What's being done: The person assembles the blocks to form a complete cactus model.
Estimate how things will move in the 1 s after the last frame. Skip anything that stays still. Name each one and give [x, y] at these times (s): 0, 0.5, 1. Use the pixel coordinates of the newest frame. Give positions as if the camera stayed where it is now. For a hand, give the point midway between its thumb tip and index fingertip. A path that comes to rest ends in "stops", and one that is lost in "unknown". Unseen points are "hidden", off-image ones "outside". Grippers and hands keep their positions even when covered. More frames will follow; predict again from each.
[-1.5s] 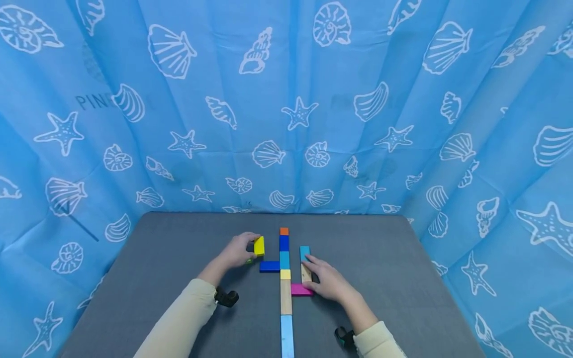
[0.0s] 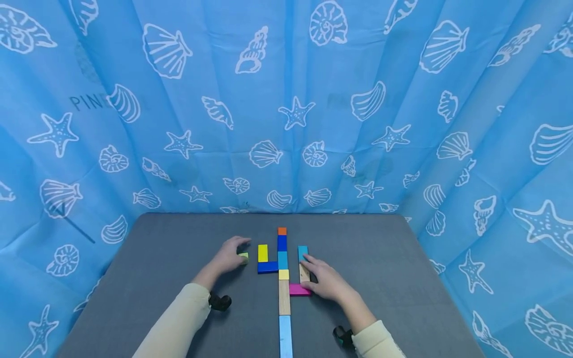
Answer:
small light green cube: [244, 257] [242, 255] [247, 244]

